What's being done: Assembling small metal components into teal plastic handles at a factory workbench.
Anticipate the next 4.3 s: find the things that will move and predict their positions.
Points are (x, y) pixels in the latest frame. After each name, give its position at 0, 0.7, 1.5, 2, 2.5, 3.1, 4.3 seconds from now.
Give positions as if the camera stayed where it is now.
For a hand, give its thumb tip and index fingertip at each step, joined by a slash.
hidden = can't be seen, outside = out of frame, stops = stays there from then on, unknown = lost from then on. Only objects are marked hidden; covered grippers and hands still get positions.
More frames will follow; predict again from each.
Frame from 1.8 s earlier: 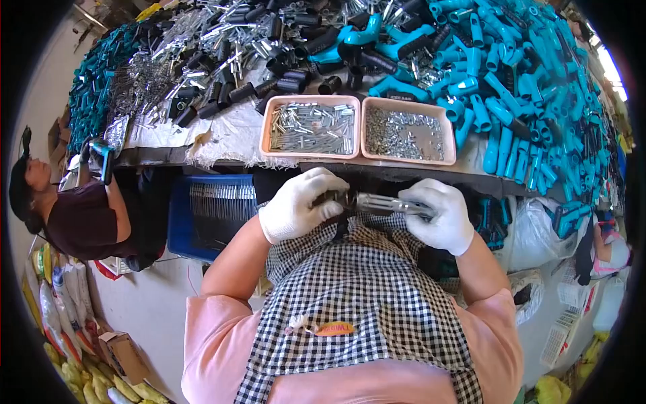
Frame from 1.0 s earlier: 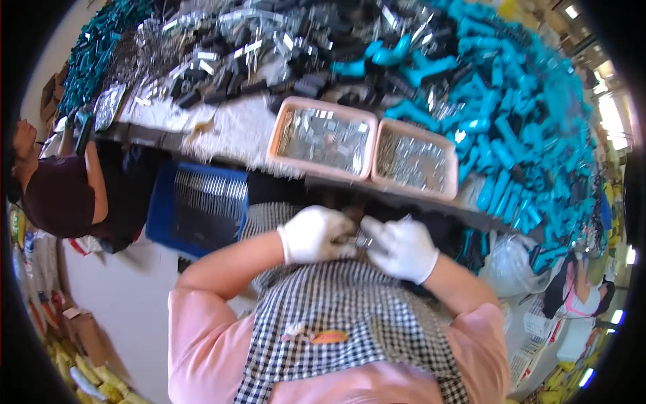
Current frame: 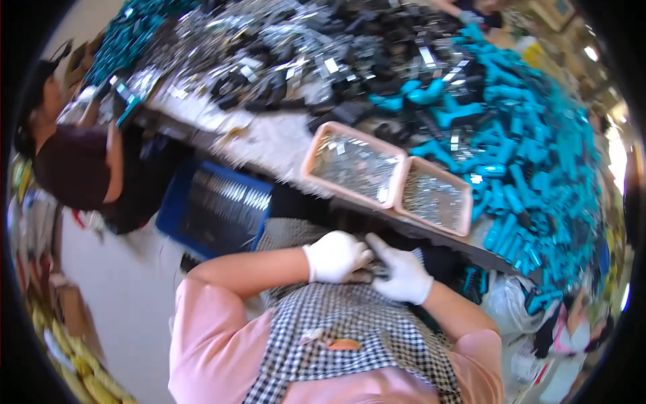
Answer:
silver metal tube mechanism: (373, 267) (384, 255) (380, 264) (380, 260) (339, 235) (349, 232) (345, 227)
thin metal plunger rod: hidden hidden hidden (245, 192) (308, 219) (321, 233) (319, 227)
left hand: (363, 280)/(360, 261) (241, 206)/(235, 206) (251, 198)/(251, 200) (247, 196)/(249, 195) (300, 212)/(303, 202) (316, 231)/(321, 223) (246, 234)/(249, 233)
right hand: (372, 278)/(370, 236) (386, 271)/(389, 257) (380, 279)/(383, 262) (379, 274)/(383, 261) (334, 255)/(338, 239) (339, 257)/(345, 242) (335, 249)/(340, 234)

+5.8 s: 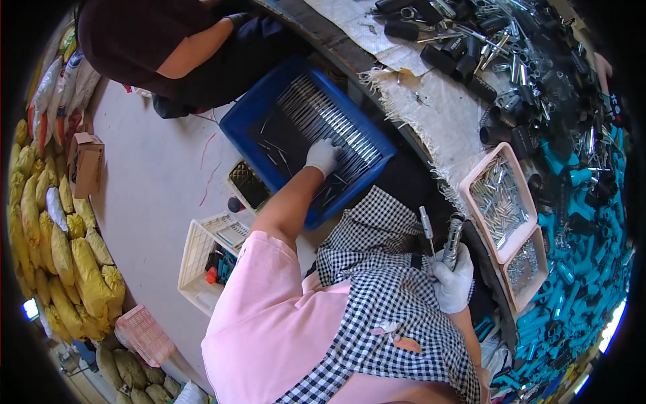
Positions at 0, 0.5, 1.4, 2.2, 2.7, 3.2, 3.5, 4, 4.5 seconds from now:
silver metal tube mechanism: (453, 241) (449, 244) (446, 251) (457, 260) (464, 268) (457, 266) stops
thin metal plunger rod: (427, 228) (424, 229) (423, 235) (437, 246) (451, 253) (453, 264) (452, 263) (454, 256) (452, 252)
left hand: (331, 156)/(338, 153) (339, 152)/(341, 153) (339, 147)/(334, 146) (409, 202)/(418, 179) (443, 239)/(459, 215) (449, 257)/(476, 257) (449, 257)/(469, 260) (454, 256)/(474, 236) (456, 262)/(460, 239)
right hand: (436, 264)/(442, 245) (432, 265)/(439, 249) (430, 271)/(437, 256) (440, 281)/(447, 265) (446, 287)/(455, 272) (442, 286)/(453, 269) stops

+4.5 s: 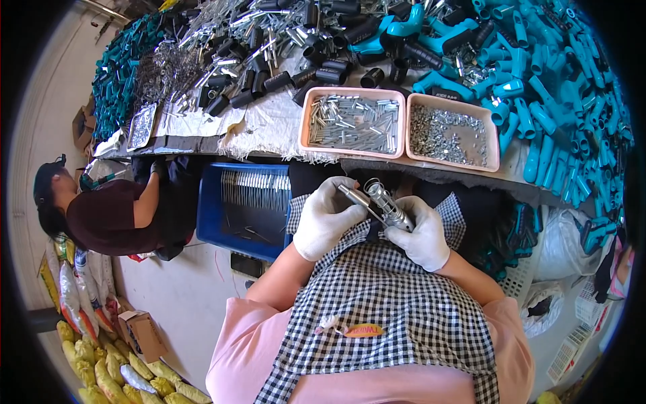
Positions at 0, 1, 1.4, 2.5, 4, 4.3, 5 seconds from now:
silver metal tube mechanism: (388, 205) (395, 203) (408, 215) (415, 214) (496, 207) (498, 205) (469, 200)
thin metal plunger rod: (359, 202) (350, 189) (344, 179) (384, 196) hidden hidden hidden
teal plastic barrel housing: (508, 132) (508, 132) (508, 132) (508, 132) (508, 132) (499, 138) (413, 133)
left hand: (361, 206)/(355, 185) (347, 184)/(341, 166) (335, 171)/(332, 158) (374, 187)/(384, 191) (496, 148)/(492, 129) (507, 125)/(490, 92) (412, 144)/(421, 127)
right hand: (387, 231)/(392, 208) (395, 226)/(400, 207) (411, 226)/(418, 210) (420, 229)/(426, 215) (489, 219)/(498, 206) (493, 219)/(502, 206) (468, 214)/(475, 198)

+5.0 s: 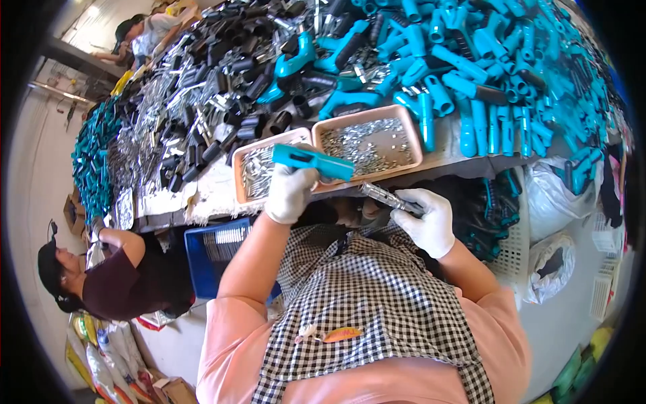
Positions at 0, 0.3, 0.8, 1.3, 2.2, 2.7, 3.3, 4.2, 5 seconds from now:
silver metal tube mechanism: (392, 200) (375, 221) (367, 236) hidden hidden hidden hidden hidden hidden
teal plastic barrel housing: (314, 163) (322, 211) (328, 237) (343, 212) (355, 221) (356, 242) (364, 241) (361, 226) (368, 226)
left hand: (315, 174)/(320, 155) (321, 232)/(325, 201) (311, 246)/(313, 232) (319, 211)/(319, 194) (339, 223)/(330, 216) (340, 256)/(327, 238) (347, 254)/(334, 239) (336, 164)/(330, 162) (349, 233)/(352, 215)
right hand: (395, 213)/(398, 196) (365, 232)/(365, 215) (351, 254)/(356, 227) (346, 232)/(349, 214) (347, 235)/(355, 220) (353, 257)/(360, 237) (360, 257)/(367, 238) (385, 248)/(381, 222) (375, 242)/(373, 217)

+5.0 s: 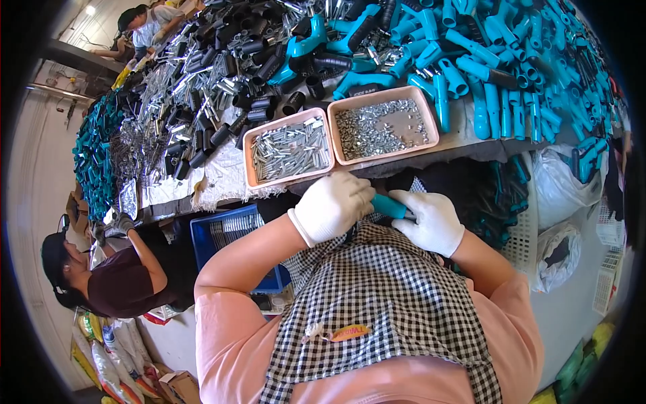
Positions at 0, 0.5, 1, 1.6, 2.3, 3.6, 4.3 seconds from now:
teal plastic barrel housing: (387, 207) (393, 213) (410, 165) (389, 177) (389, 200) (404, 179) (426, 147)
left hand: (368, 214)/(372, 195) (366, 213)/(376, 194) (361, 138)/(355, 140) (364, 171)/(364, 160) (373, 206)/(367, 189) (387, 192)/(381, 174) (375, 107)/(393, 93)
right hand: (394, 223)/(392, 197) (401, 232)/(387, 184) (425, 196)/(412, 162) (408, 196)/(390, 176) (401, 224)/(382, 185) (415, 202)/(406, 163) (434, 174)/(423, 143)

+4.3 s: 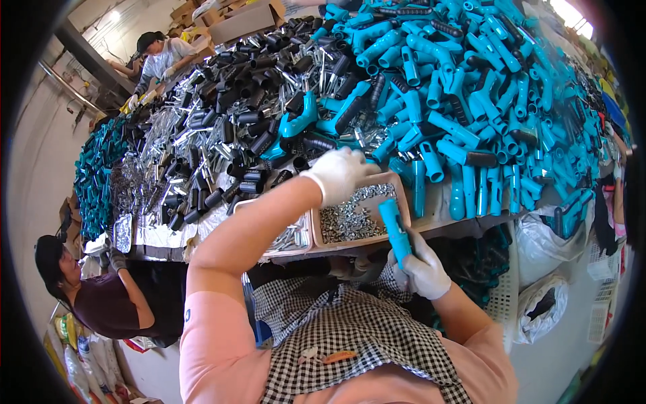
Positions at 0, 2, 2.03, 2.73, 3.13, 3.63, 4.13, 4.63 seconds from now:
silver metal tube mechanism: hidden hidden hidden hidden hidden hidden (251, 287) (279, 331)
teal plastic barrel housing: (396, 232) (296, 266) (296, 266) (298, 276) (279, 271) (275, 280) (291, 285) (298, 326)
black plastic sleeve: hidden (288, 257) (288, 258) (288, 267) (276, 259) (274, 271) (307, 281) (319, 321)
teal pistol-grip handle: (300, 120) (300, 120) (300, 120) (300, 120) (300, 120) (287, 162) (353, 267) (354, 305)
left hand: (352, 193)/(370, 178) (309, 274)/(307, 271) (309, 273)/(306, 269) (313, 286)/(314, 275) (292, 277)/(289, 268) (287, 283)/(280, 266) (299, 288)/(294, 273) (311, 342)/(311, 336)
right hand: (400, 259)/(394, 227) (307, 148)/(308, 145) (308, 143)/(308, 140) (298, 255)/(293, 230) (291, 151)/(272, 138) (289, 169)/(279, 153) (354, 288)/(336, 262) (355, 316)/(337, 318)

